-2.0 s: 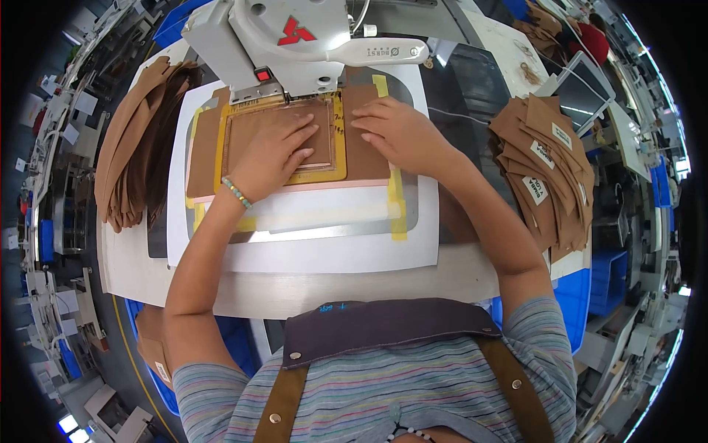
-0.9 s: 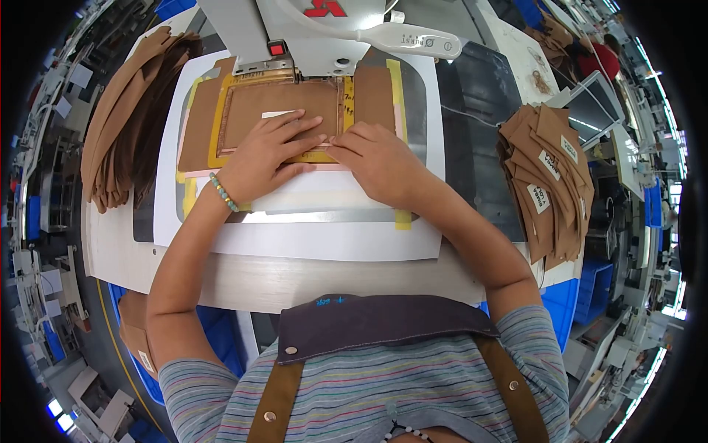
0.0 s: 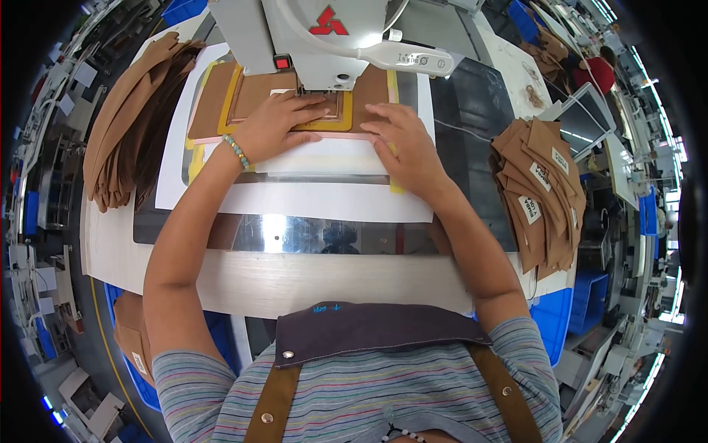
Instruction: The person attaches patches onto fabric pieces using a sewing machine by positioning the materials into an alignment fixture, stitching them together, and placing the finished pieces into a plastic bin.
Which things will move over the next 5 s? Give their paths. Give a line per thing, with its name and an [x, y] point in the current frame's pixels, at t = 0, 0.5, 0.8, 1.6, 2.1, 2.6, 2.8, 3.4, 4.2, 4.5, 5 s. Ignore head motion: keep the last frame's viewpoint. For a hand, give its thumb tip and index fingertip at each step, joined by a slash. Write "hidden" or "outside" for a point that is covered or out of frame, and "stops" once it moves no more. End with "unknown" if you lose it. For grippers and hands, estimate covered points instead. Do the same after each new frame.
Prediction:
brown fabric panel with labeled patch: [288, 100] [294, 85] [293, 92] [333, 97] [386, 97] [153, 140] [82, 251] [149, 351] [143, 355] [134, 341] [134, 341]
left hand: [314, 137]/[328, 110] [300, 116]/[308, 98] [218, 100]/[213, 82] [247, 104]/[245, 108] [309, 96]/[295, 96] [84, 187]/[78, 194] [69, 331]/[65, 333] [153, 394]/[150, 400] [131, 306]/[125, 297] [196, 200]/[200, 180] [321, 144]/[318, 110]
right hand: [375, 140]/[368, 129] [376, 144]/[368, 133] [378, 141]/[370, 123] [356, 220]/[376, 163] [371, 160]/[380, 150] [372, 157]/[378, 150] [372, 151]/[375, 147] [372, 154]/[376, 146] [365, 160]/[372, 155] [382, 138]/[380, 137] [394, 102]/[384, 100]

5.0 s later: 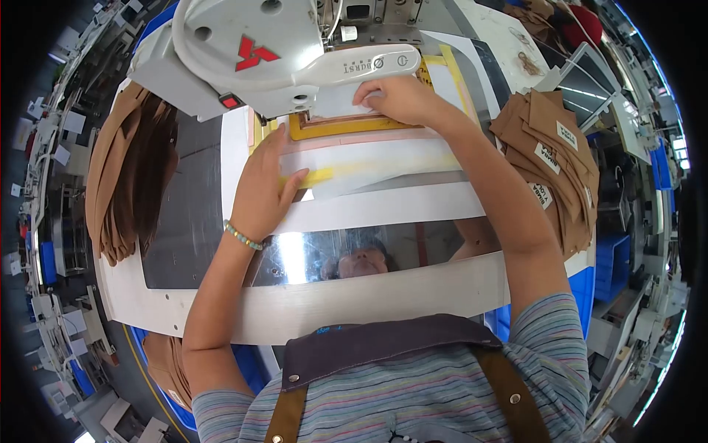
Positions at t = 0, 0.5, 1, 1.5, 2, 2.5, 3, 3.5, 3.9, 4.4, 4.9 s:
brown fabric panel: hidden hidden hidden hidden hidden hidden [106, 165] [89, 153] [214, 173] [214, 171] [249, 141]
left hand: [299, 169]/[289, 133] [315, 169]/[299, 136] [314, 166]/[298, 129] unknown
right hand: [370, 105]/[360, 104] [330, 111]/[326, 109] [415, 101]/[411, 98] [425, 104]/[418, 110] [373, 73]/[369, 76] [367, 121]/[346, 116] unknown

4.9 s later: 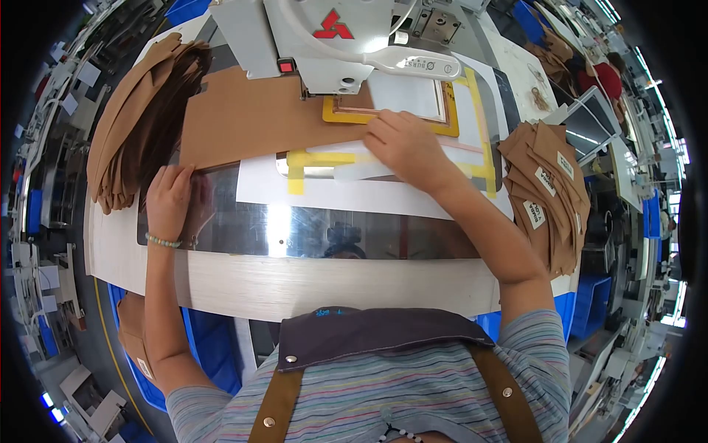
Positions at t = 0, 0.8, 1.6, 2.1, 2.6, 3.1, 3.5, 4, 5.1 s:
brown fabric panel: [277, 116] [392, 101] [388, 102] [390, 104] [391, 101] [391, 101] [391, 101] [390, 98] [395, 104]
brown patch with white label: [558, 155] [558, 155] [558, 155] [558, 155] [553, 153] [550, 151] [559, 132] [396, 96] [389, 99]
left hand: [184, 179]/[189, 165] [297, 140]/[303, 114] [298, 149]/[298, 119] [294, 146]/[299, 121] [296, 145]/[300, 119] [265, 139]/[271, 113] [267, 138]/[275, 116] [309, 111]/[309, 97] [333, 93]/[343, 75]
right hand: [377, 146]/[373, 142] [474, 164]/[482, 143] [473, 163]/[475, 143] [472, 166]/[477, 147] [569, 160]/[569, 159] [562, 152]/[567, 157] [575, 128]/[575, 136] [390, 81]/[398, 80] [367, 110]/[347, 103]

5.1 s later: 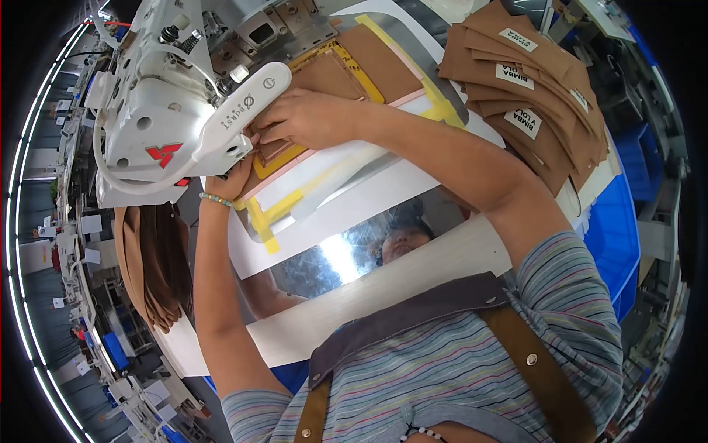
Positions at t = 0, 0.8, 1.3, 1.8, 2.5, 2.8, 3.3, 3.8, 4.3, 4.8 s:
brown fabric panel: [315, 105] [317, 103] [311, 100] [317, 114] [330, 148] [330, 146] [330, 148] [325, 151] [301, 163] [279, 179]
brown patch with white label: [306, 105] [305, 102] [304, 98] [307, 111] [323, 149] [327, 150] [327, 153] [318, 158] [294, 170] [273, 185]
left hand: [253, 143]/[251, 121] [241, 157]/[239, 138] [241, 153]/[240, 135] [226, 164]/[225, 148] [247, 191]/[250, 180] [272, 199]/[273, 181] [293, 199]/[288, 166] [294, 196]/[285, 166] stops
right hand: [286, 138]/[266, 146] [285, 138]/[270, 149] [285, 139]/[271, 150] [278, 129]/[263, 132] [298, 161]/[282, 159] [364, 123]/[351, 111] [372, 121]/[356, 108] [363, 126]/[345, 113] [342, 140]/[325, 127] [317, 155]/[304, 145]

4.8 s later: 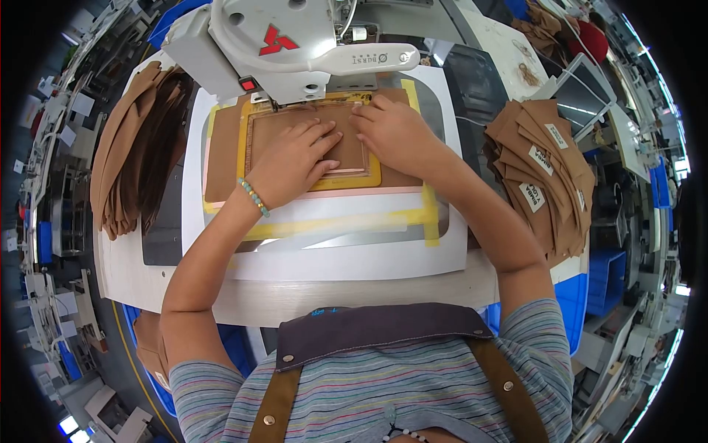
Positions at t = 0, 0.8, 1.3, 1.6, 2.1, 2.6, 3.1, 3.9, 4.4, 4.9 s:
brown fabric panel: [309, 143] [263, 155] [258, 158] [259, 155] [254, 150] [248, 128] [251, 109] [253, 119] [296, 113] [352, 106]
brown patch with white label: [309, 143] [263, 155] [257, 155] [258, 153] [255, 147] [249, 127] [250, 108] [251, 118] [295, 110] [352, 103]
translucent plastic strip: [337, 233] [337, 233] [337, 233] [337, 233] [337, 233] [337, 233] [337, 233] [337, 233] [319, 163] [366, 145]
left hand: [334, 163]/[338, 135] [303, 159]/[310, 133] [279, 186]/[291, 161] [291, 194]/[304, 164] [293, 190]/[306, 155] [298, 165]/[306, 132] [298, 138]/[301, 112] [202, 126]/[193, 113] [236, 119]/[229, 108] [281, 103]/[277, 98]
right hand: [364, 139]/[358, 124] [352, 149]/[346, 136] [331, 183]/[309, 171] [334, 189]/[311, 177] [332, 185]/[313, 174] [325, 164]/[312, 147] [335, 163]/[320, 136] [340, 174]/[325, 159] [299, 190]/[297, 179] [357, 149]/[360, 142]

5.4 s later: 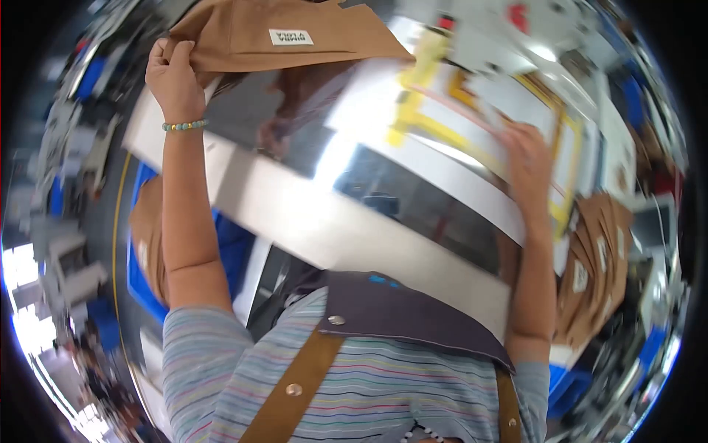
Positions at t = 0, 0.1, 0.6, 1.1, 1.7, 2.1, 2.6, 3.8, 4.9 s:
brown fabric panel: [288, 38] [191, 78] [158, 236] [152, 241] [188, 203] stops
brown patch with white label: [290, 34] [193, 71] [152, 239] [148, 244] [175, 229] [175, 229] [175, 229] [175, 229] hidden
translucent plastic strip: [503, 122] [512, 126] [503, 136] [519, 134] [516, 109] [511, 105] [524, 112] [521, 112] hidden
left hand: [187, 40]/[180, 48] [109, 114]/[102, 121] [148, 295]/[147, 295] [183, 197]/[181, 187] [311, 86]/[320, 68] [443, 131]/[446, 92] [448, 125]/[448, 86] [448, 126]/[447, 88] [459, 128]/[450, 92]
right hand: [506, 136]/[505, 132] [520, 137]/[519, 127] [514, 140]/[511, 132] [522, 139]/[519, 131] [501, 105]/[506, 112] [485, 98]/[492, 106] [528, 122]/[529, 121] [551, 111]/[552, 111] [557, 134]/[546, 126]

